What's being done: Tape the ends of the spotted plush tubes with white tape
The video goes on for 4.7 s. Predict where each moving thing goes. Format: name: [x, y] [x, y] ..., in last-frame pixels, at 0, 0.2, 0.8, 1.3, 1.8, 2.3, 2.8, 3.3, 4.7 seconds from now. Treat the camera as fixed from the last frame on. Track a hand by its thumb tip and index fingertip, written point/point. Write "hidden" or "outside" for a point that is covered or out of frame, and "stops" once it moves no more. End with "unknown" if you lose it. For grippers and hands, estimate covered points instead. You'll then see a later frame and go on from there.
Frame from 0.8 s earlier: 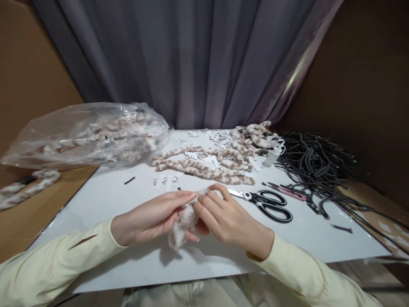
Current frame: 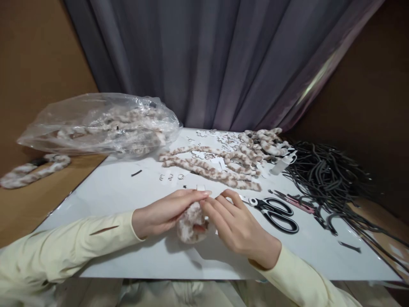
white tape roll: [201, 189] [200, 185] [202, 185] [205, 194] [217, 210] [227, 183] [229, 183] [200, 228] [205, 182]
spotted plush tube: [191, 223] [193, 224] [197, 223] [199, 237] [198, 203] [212, 212] [212, 205] [203, 197] [193, 203]
left hand: [211, 191]/[210, 201] [214, 192]/[206, 194] [215, 193]/[205, 195] [217, 210]/[213, 181] [204, 214]/[214, 183] [206, 204]/[201, 211] [202, 203]/[194, 212] [200, 198]/[199, 207] [206, 182]/[202, 215]
right hand: [211, 216]/[201, 205] [216, 212]/[205, 208] [217, 215]/[206, 216] [223, 211]/[218, 218] [215, 210]/[202, 210] [218, 200]/[210, 197] [222, 200]/[215, 194] [217, 235]/[202, 231] [214, 194]/[209, 197]

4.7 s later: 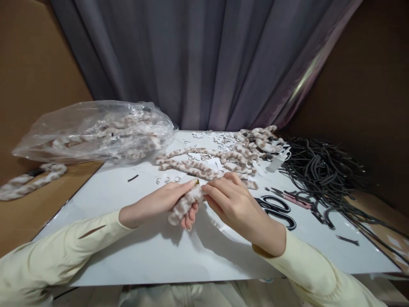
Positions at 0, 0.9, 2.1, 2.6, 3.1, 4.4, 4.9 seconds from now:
white tape roll: [199, 183] [198, 173] [201, 200] [196, 209] [201, 213] [198, 205] [189, 192]
black and white scissors: [270, 208] [270, 208] [270, 208] [270, 208] [270, 208] [264, 206] [270, 200]
spotted plush tube: [187, 205] [198, 198] [191, 187] [181, 199] [180, 204] [186, 189] [193, 172]
left hand: [199, 183]/[196, 215] [203, 191]/[205, 210] [193, 178]/[192, 183] [199, 181]/[193, 192] [197, 189]/[193, 189] [202, 183]/[195, 187] [197, 172]/[190, 179]
right hand: [208, 195]/[203, 197] [203, 195]/[213, 180] [199, 213]/[197, 219] [209, 220]/[210, 228] [212, 223]/[220, 233] [279, 212]/[273, 204] [286, 206]/[277, 199]

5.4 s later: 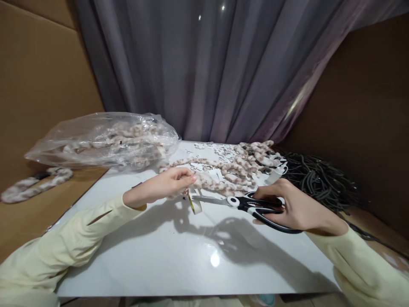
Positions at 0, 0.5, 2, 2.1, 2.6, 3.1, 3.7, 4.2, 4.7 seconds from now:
white tape roll: [194, 203] [193, 207] [204, 228] stops
black and white scissors: [248, 205] [244, 201] [238, 207] [247, 219] [247, 219] [247, 219] [247, 219] [247, 219] hidden
spotted plush tube: [194, 183] [199, 184] [194, 191] [194, 189] [203, 188] [205, 197] [207, 201] [213, 215] [211, 212]
left hand: [201, 178]/[193, 187] [201, 183]/[194, 190] [200, 183]/[200, 189] [200, 182]/[198, 186] [202, 183]/[195, 188] [206, 189]/[198, 192] [211, 202]/[208, 198] [208, 203]/[210, 211] [208, 206]/[213, 212]
right hand: [255, 213]/[258, 208] [251, 210]/[256, 207] [243, 206]/[237, 203] [230, 202]/[226, 202] [206, 189]/[209, 198] [215, 192]/[216, 193] [212, 204]/[206, 194] [213, 198]/[214, 212] [211, 213]/[211, 218]

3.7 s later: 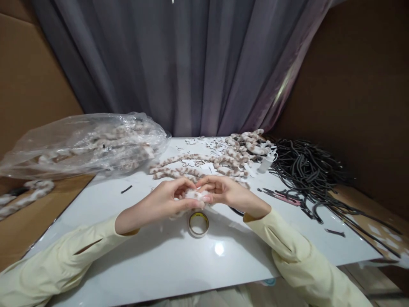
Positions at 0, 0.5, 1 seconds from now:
spotted plush tube: [196, 197] [202, 211] [200, 208]
left hand: [200, 197]/[198, 194] [196, 200]/[200, 207] [196, 203]/[203, 208]
right hand: [200, 200]/[195, 190] [200, 194]/[204, 207] [200, 210]/[201, 214]

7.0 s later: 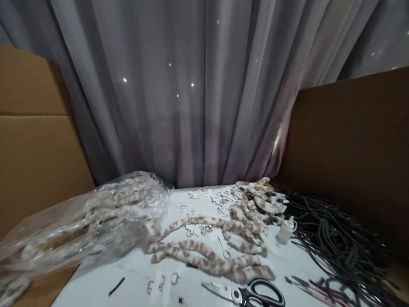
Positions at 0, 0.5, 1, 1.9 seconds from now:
spotted plush tube: [204, 254] [204, 254] [204, 254] [194, 230]

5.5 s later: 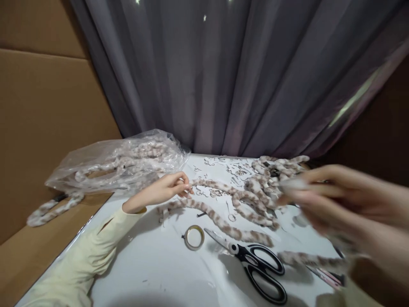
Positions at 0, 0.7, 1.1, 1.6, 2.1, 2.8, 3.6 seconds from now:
spotted plush tube: hidden [229, 196] [222, 185] [220, 186] [221, 192] [223, 203] [225, 193]
left hand: [193, 186]/[189, 190] [219, 185]/[217, 191] [219, 188]/[221, 179] [219, 189]/[218, 186] [218, 190]/[222, 197] [215, 192]/[218, 201] [216, 186]/[211, 196]

